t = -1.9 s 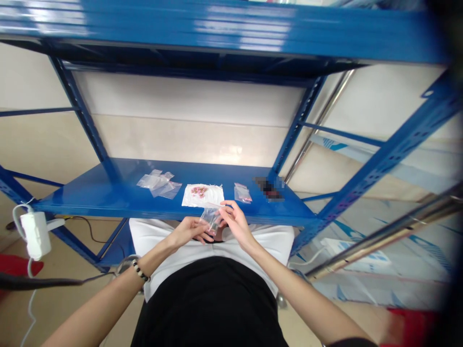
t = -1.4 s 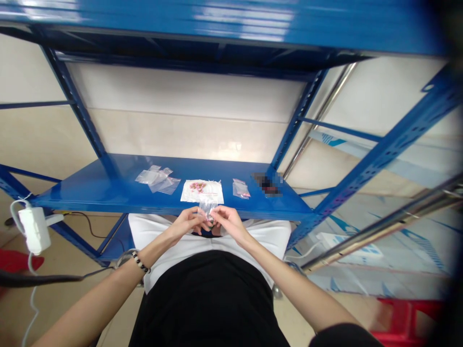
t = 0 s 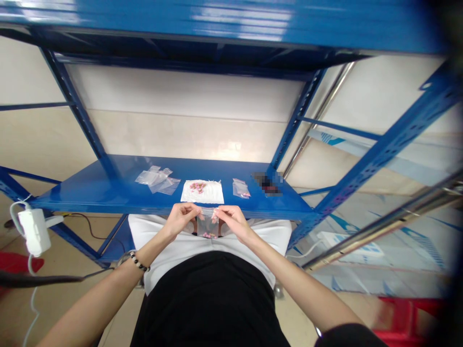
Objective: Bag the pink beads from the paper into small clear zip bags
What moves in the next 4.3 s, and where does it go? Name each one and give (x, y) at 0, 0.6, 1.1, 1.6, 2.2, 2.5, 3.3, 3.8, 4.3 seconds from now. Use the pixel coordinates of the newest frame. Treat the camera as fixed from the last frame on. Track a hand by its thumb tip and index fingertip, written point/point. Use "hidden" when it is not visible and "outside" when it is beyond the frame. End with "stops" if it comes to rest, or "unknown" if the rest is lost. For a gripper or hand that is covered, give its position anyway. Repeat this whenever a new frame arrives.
small clear zip bag with pink beads: (208, 224) (207, 227) (208, 228) (210, 228) (210, 227) (212, 231) (251, 173) (246, 178) hidden
left hand: (202, 208)/(202, 215) (206, 214)/(206, 218) (206, 214)/(206, 217) (206, 214)/(206, 217) (209, 214)/(208, 219) (210, 217)/(209, 224) (206, 214)/(205, 220) (207, 216)/(205, 222) (210, 217)/(208, 223)
right hand: (216, 209)/(214, 220) (209, 214)/(209, 222) (211, 214)/(211, 222) (212, 215)/(212, 222) (212, 215)/(214, 222) (215, 219)/(217, 225) (251, 165)/(253, 167) (245, 169)/(246, 170) (217, 172)/(213, 165)

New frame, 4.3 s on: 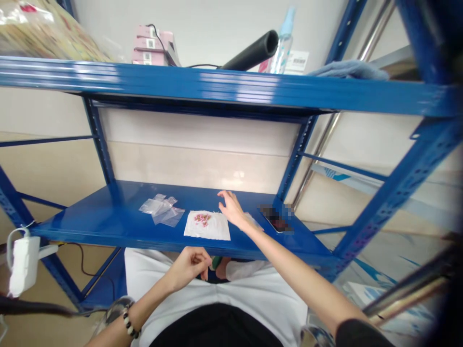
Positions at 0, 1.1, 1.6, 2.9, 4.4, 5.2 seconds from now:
small empty clear zip bag: hidden (174, 205) (210, 262) (209, 268) hidden hidden
left hand: (214, 259)/(211, 266) (209, 249)/(209, 262) (218, 265)/(220, 278) (215, 266)/(217, 271) (205, 266)/(214, 255) (209, 276)/(217, 264)
right hand: (221, 204)/(217, 197) (172, 202)/(171, 204) (210, 254)/(211, 255) (215, 262)/(210, 261) (213, 277)/(198, 273) (209, 293)/(201, 282)

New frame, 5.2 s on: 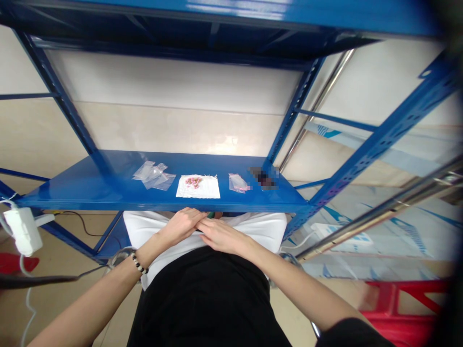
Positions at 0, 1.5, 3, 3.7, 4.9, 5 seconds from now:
left hand: (202, 225)/(209, 216) (204, 231)/(206, 230) (202, 238)/(204, 233) (205, 233)/(208, 229) (204, 240)/(207, 235) (203, 239)/(206, 235)
right hand: (202, 237)/(195, 230) (202, 240)/(201, 242) (203, 247)/(205, 247) (204, 241)/(205, 243) (203, 245)/(200, 245) (202, 246)/(199, 246)

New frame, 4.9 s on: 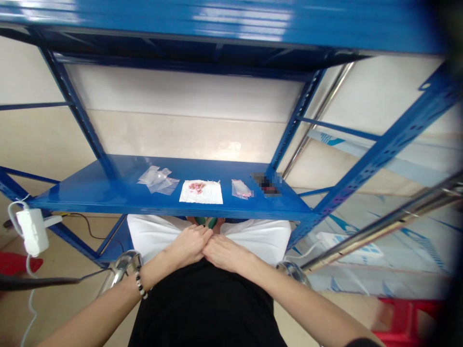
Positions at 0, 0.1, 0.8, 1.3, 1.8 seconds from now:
small empty clear zip bag: hidden hidden hidden (192, 221) (184, 210)
left hand: (207, 245)/(209, 241) (206, 245)/(208, 241) (210, 236)/(209, 233) (202, 223)/(199, 222) (198, 208)/(192, 213)
right hand: (205, 250)/(202, 251) (205, 251)/(201, 251) (207, 247)/(207, 246) (210, 225)/(200, 223) (204, 187)/(202, 189)

